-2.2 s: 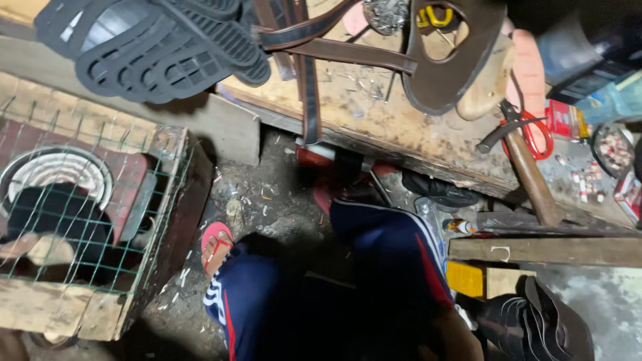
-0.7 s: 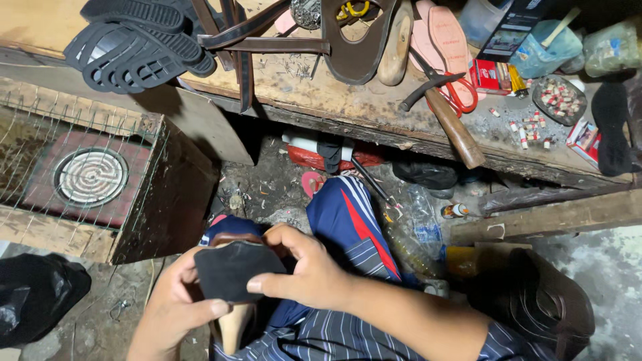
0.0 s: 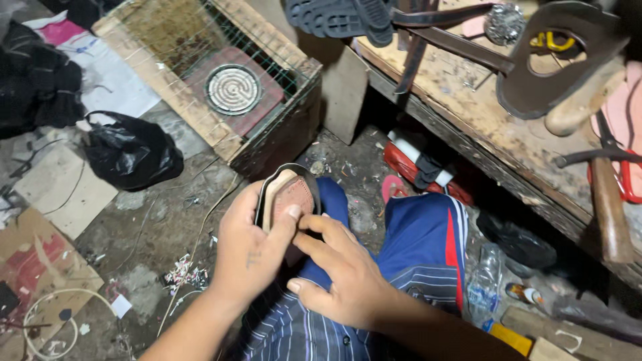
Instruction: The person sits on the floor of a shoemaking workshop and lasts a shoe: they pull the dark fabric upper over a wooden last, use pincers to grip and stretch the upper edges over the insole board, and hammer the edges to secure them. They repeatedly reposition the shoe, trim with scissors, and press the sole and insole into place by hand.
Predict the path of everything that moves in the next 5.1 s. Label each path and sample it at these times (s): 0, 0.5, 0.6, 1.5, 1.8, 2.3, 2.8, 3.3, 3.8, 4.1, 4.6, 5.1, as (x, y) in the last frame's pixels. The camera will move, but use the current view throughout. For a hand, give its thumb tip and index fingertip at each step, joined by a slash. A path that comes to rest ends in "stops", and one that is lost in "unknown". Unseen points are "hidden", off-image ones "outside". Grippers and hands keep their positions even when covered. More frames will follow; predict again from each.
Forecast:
black shoe upper on wooden last with pink insole: (289, 209) (310, 252) (312, 247) (282, 202) (272, 215) (266, 229) (275, 241) (365, 199) (354, 217) (295, 227) (333, 209) (334, 206)
left hand: (294, 210)/(287, 179) (306, 246)/(314, 217) (310, 246)/(319, 211) (252, 162)/(256, 146) (213, 194)/(227, 184) (212, 210)/(228, 198) (224, 252)/(213, 242) (337, 295)/(333, 297) (332, 288)/(328, 289) (292, 244)/(286, 216) (347, 225)/(329, 170) (338, 210)/(351, 184)
right hand: (298, 287)/(294, 236) (332, 200)/(324, 198) (336, 198)/(334, 196) (368, 193)/(352, 180) (362, 227)/(348, 221) (338, 229)/(326, 224) (371, 229)/(354, 241) (438, 166)/(405, 128) (432, 171)/(398, 150) (362, 205)/(352, 227) (349, 201)/(343, 187) (348, 197)/(352, 176)

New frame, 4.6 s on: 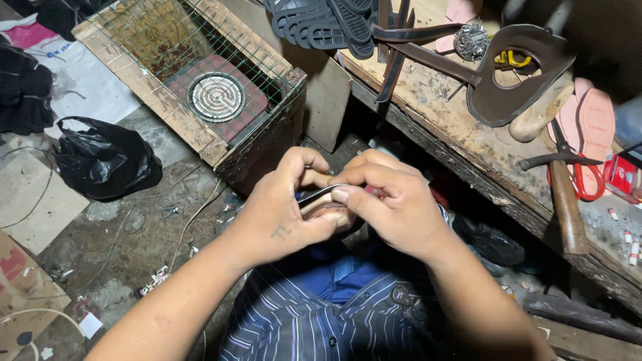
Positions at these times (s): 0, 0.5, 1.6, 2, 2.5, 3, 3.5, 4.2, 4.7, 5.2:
black shoe upper on wooden last with pink insole: (326, 204) (326, 201) (296, 201) (279, 186) (275, 186) (271, 183) (270, 185) (280, 186) (335, 231) (342, 250)
metal pincers with gray handles: (413, 304) (413, 304) (413, 304) (413, 304) (413, 304) (413, 304) (413, 304) (408, 297) (403, 290) (412, 301)
left hand: (339, 219)/(321, 168) (330, 205)/(340, 182) (294, 185)/(292, 166) (268, 165)/(269, 151) (266, 166)/(269, 150) (260, 170)/(260, 155) (259, 172)/(257, 156) (267, 167)/(262, 146) (345, 239)/(349, 204) (367, 280)/(387, 247)
right hand: (341, 195)/(335, 182) (340, 191)/(344, 172) (381, 229)/(388, 214) (403, 225)/(408, 216) (639, 180)/outside (639, 164)/outside outside (417, 342)/(423, 314) (409, 326)/(386, 260) (415, 337)/(394, 281)

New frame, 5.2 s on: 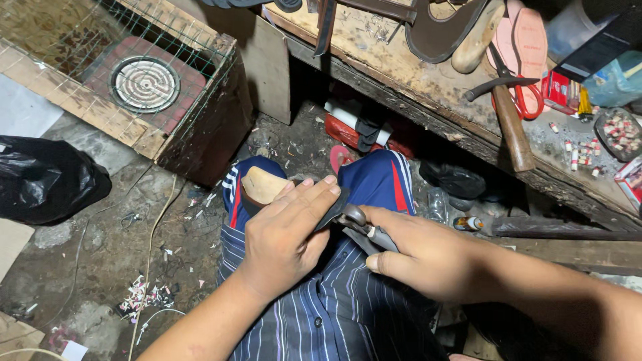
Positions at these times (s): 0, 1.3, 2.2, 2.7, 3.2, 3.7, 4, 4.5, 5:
black shoe upper on wooden last with pink insole: (291, 199) (228, 171) (253, 176) (337, 225) (335, 224) (337, 218) (336, 217) (315, 185) (256, 163)
metal pincers with gray handles: (369, 233) (251, 180) (399, 267) (399, 267) (399, 267) (399, 267) (399, 267) (406, 250) (414, 230)
wooden-handled hammer: (510, 122) (510, 122) (510, 122) (508, 132) (426, 207) (420, 203) (463, 180) (500, 122) (495, 130)
left hand: (323, 223)/(334, 185) (210, 153)/(215, 132) (239, 160)/(210, 116) (362, 183)/(363, 160) (367, 190)/(372, 181) (358, 189)/(372, 182) (358, 187)/(368, 182) (314, 146)/(322, 123) (245, 157)/(242, 125)
right hand: (376, 263)/(351, 219) (270, 204)/(272, 184) (436, 207)/(449, 180) (492, 162)/(502, 149) (412, 216)/(418, 213) (411, 225)/(418, 213) (453, 204)/(459, 199) (482, 154)/(506, 137) (390, 242)/(381, 224)

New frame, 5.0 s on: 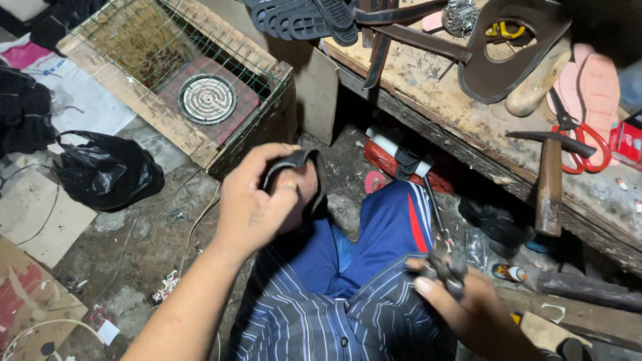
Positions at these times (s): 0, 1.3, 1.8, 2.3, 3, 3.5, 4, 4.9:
black shoe upper on wooden last with pink insole: (296, 189) (326, 232) (355, 251) (351, 252) (367, 251) (369, 249) (367, 246) (371, 243)
metal pincers with gray handles: (446, 276) (347, 221) (383, 237) (377, 239) (416, 302) stops
wooden-handled hammer: (550, 180) (550, 180) (550, 180) (550, 180) (553, 176) (476, 230) (461, 237) (568, 162)
left hand: (287, 182)/(289, 152) (319, 196)/(328, 181) (365, 206)/(375, 199) (373, 204)/(369, 205) (389, 222)/(395, 209) (394, 219)/(401, 210) (381, 218)/(400, 206) (378, 227)/(381, 212)
right hand: (420, 284)/(411, 262) (337, 222)/(355, 208) (376, 258)/(393, 239) (369, 262)/(382, 246) (522, 196)/(563, 193) (456, 256)/(461, 247) (437, 248)/(446, 235) (560, 190)/(586, 174)

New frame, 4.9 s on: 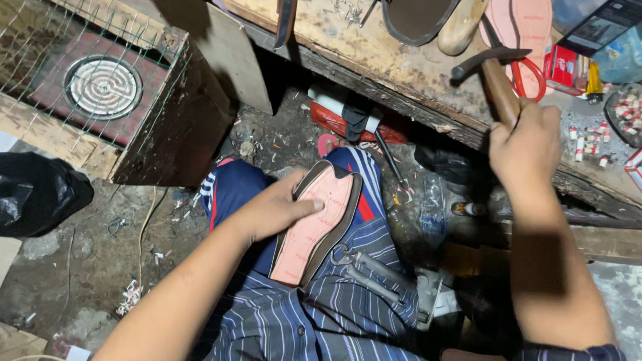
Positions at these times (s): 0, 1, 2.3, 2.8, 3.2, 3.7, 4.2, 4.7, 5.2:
black shoe upper on wooden last with pink insole: (316, 223) (295, 226) (303, 231) (293, 170) (288, 212) (282, 227) (288, 209) (288, 204) (288, 201)
metal pincers with gray handles: (369, 272) (369, 272) (369, 272) (346, 276) (372, 244) (354, 241) (337, 207) (332, 218) (344, 215)
left hand: (319, 205)/(322, 187) (267, 198)/(275, 173) (268, 197)/(325, 201) (299, 194)/(271, 146) (323, 224)/(310, 196) (311, 239)/(316, 216) (303, 201)/(299, 178) (307, 210)/(309, 173) (310, 193)/(305, 174)
right hand: (500, 128)/(523, 107) (313, 248)/(321, 231) (332, 198)/(325, 195) (342, 288)/(344, 254) (365, 263)/(361, 241) (351, 261)/(354, 222) (330, 212)/(343, 204) (334, 234)/(347, 223) (339, 230)/(346, 206)

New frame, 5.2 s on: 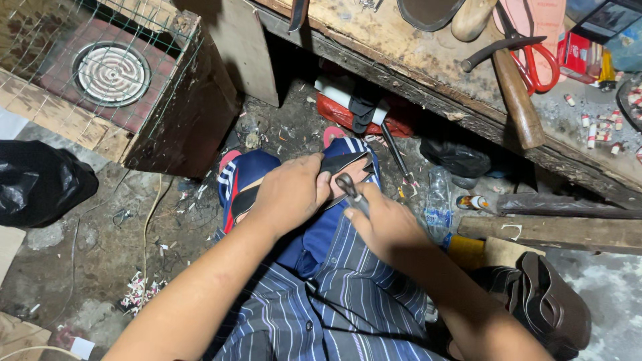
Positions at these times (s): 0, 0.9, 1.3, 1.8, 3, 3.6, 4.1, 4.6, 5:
black shoe upper on wooden last with pink insole: (303, 186) (312, 181) (311, 148) (296, 184) (275, 175) (272, 178) (273, 178) (279, 179) (280, 178)
metal pincers with gray handles: (357, 201) (372, 202) (362, 231) (358, 247) (281, 209) (282, 212) (278, 212) (287, 214) (291, 200)
left hand: (325, 177)/(319, 159) (335, 191)/(334, 150) (326, 159)/(315, 116) (303, 199)/(296, 165) (238, 197)/(248, 172) (246, 207)/(250, 180) (242, 205)/(245, 177) (248, 196)/(246, 178) (240, 210)/(241, 168)
right hand: (353, 215)/(360, 192) (360, 210)/(365, 193) (365, 232)/(340, 207) (346, 249)/(324, 236) (279, 224)/(280, 201) (288, 231)/(289, 192) (283, 229)/(295, 214) (288, 231)/(294, 207) (288, 205)/(299, 188)

